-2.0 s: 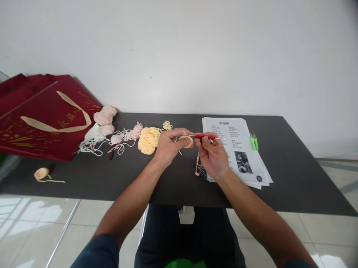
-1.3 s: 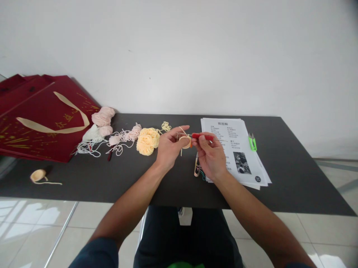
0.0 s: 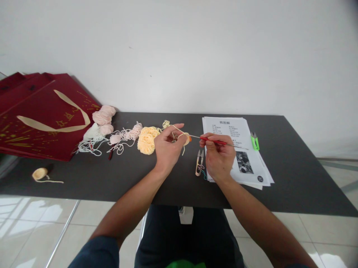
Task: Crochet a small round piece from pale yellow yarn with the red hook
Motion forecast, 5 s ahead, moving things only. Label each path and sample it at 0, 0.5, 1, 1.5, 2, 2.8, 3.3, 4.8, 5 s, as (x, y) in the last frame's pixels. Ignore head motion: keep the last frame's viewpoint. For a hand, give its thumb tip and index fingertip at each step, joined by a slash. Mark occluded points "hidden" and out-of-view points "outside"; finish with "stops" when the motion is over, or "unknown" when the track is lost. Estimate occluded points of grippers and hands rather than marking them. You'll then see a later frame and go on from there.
red crochet hook: (210, 140) (203, 147) (205, 144) (210, 141) (212, 138) (206, 135) (202, 148) (209, 139) (208, 135)
small pale yellow crochet piece with orange marker: (185, 138) (185, 135) (185, 134) (185, 142) (182, 143) (185, 139) (186, 137) (175, 144) (183, 139)
left hand: (186, 135)/(184, 125) (184, 132)/(179, 124) (186, 131)/(183, 120) (186, 138)/(186, 124) (185, 140)/(188, 127) (189, 134)/(184, 120) (187, 131)/(184, 121) (180, 141)/(184, 137) (189, 139)/(189, 130)
right hand: (207, 139)/(211, 139) (197, 148)/(196, 144) (197, 144)/(198, 141) (206, 141)/(210, 141) (209, 137)/(214, 137) (205, 133)/(206, 133) (193, 147)/(195, 142) (207, 138)/(210, 138) (207, 135)/(209, 134)

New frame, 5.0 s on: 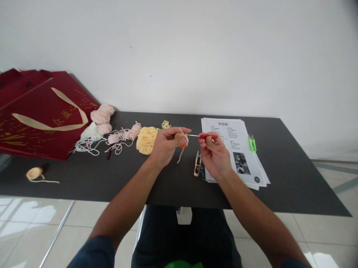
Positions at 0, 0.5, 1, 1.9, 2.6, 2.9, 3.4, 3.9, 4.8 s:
red crochet hook: (207, 136) (203, 136) (205, 137) (207, 144) (203, 149) (205, 142) (208, 145) (210, 139) (205, 138)
small pale yellow crochet piece with orange marker: (182, 140) (185, 141) (185, 141) (184, 138) (186, 135) (187, 138) (182, 142) (180, 147) (185, 140)
left hand: (188, 140)/(189, 131) (192, 139)/(188, 123) (189, 138)/(187, 128) (183, 135)/(183, 127) (187, 133)/(181, 123) (188, 136)/(186, 123) (184, 139)/(185, 128) (184, 144)/(189, 133) (189, 136)/(186, 125)
right hand: (206, 136)/(208, 136) (203, 136)/(203, 135) (205, 136)/(206, 136) (202, 143)/(204, 141) (194, 149)/(195, 144) (202, 142)/(204, 140) (204, 145)/(204, 145) (208, 139)/(212, 139) (204, 138)/(205, 134)

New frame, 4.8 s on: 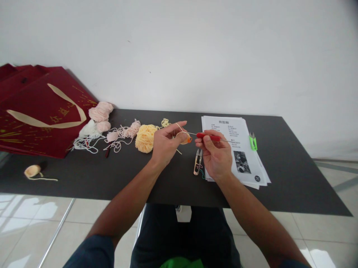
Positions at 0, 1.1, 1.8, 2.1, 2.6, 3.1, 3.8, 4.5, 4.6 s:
red crochet hook: (206, 136) (209, 138) (209, 141) (207, 134) (203, 135) (204, 135) (211, 137) (208, 143) (206, 145)
small pale yellow crochet piece with orange marker: (185, 138) (178, 141) (175, 144) (183, 138) (186, 139) (187, 139) (185, 137) stops
left hand: (189, 134)/(186, 123) (183, 138)/(187, 127) (178, 142)/(186, 138) (189, 137)/(189, 129) (190, 134)/(190, 132) (189, 135)/(189, 126) (188, 134)/(185, 126) (186, 133)/(183, 127) (185, 133)/(183, 127)
right hand: (204, 136)/(206, 132) (205, 139)/(210, 138) (206, 140)/(210, 140) (206, 134)/(208, 134) (203, 135)/(204, 134) (204, 134)/(205, 134) (208, 136)/(211, 135) (203, 143)/(206, 140) (202, 146)/(202, 143)

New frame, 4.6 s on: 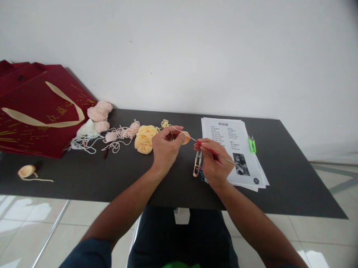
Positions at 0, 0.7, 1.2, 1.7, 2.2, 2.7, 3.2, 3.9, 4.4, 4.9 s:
red crochet hook: (206, 147) (202, 149) (208, 141) (211, 144) (206, 142) (208, 141) (210, 138) (209, 136) (213, 137) (213, 139)
left hand: (185, 135)/(183, 128) (186, 133)/(183, 123) (187, 135)/(185, 123) (188, 136)/(186, 125) (187, 134)/(182, 123) (184, 133)/(183, 125) (183, 138)/(190, 134) (190, 136)/(187, 127) stops
right hand: (202, 148)/(203, 145) (196, 150)/(195, 144) (203, 143)/(206, 140) (207, 143)/(208, 143) (202, 144)/(203, 137) (205, 142)/(207, 138) (213, 134)/(212, 136) (208, 135)/(209, 134) (211, 137)/(215, 137) (210, 139)/(214, 139)

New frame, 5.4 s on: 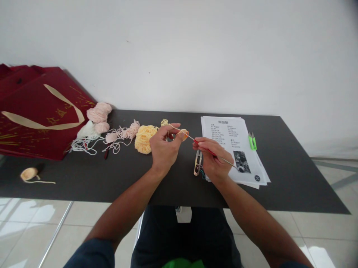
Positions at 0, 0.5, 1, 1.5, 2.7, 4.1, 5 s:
red crochet hook: (205, 147) (208, 140) (204, 147) (206, 137) (203, 140) (214, 140) (206, 135)
small pale yellow crochet piece with orange marker: (183, 135) (183, 135) (183, 133) (183, 134) (186, 134) (183, 143) (185, 139)
left hand: (184, 132)/(181, 128) (186, 131)/(180, 125) (184, 130)/(179, 126) (185, 131)/(179, 125) (186, 131)/(179, 123) (186, 139)/(189, 130) (188, 137)/(188, 132)
right hand: (199, 148)/(198, 146) (204, 140)/(205, 138) (199, 147)/(196, 145) (204, 135)/(202, 134) (199, 141)/(200, 135) (210, 139)/(214, 138) (205, 134)/(206, 134)

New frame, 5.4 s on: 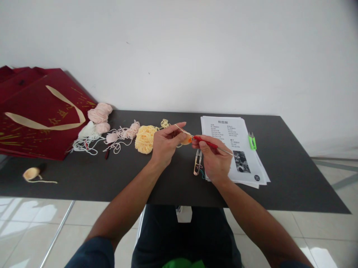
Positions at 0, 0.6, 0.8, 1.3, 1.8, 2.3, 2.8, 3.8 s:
small pale yellow crochet piece with orange marker: (186, 138) (183, 141) (182, 143) (176, 146) (179, 144) (183, 142) (185, 141) (182, 138)
left hand: (188, 134)/(185, 123) (185, 136)/(185, 124) (185, 138)/(188, 125) (181, 143)/(189, 135) (184, 143)/(189, 137) (189, 140)/(189, 127) (190, 137)/(187, 124) (185, 135)/(184, 127)
right hand: (200, 142)/(200, 137) (203, 137)/(204, 136) (207, 138)/(210, 137) (206, 142)/(210, 142) (206, 137)/(209, 137) (202, 136)/(202, 135) (203, 136)/(204, 136) (204, 144)/(207, 143)

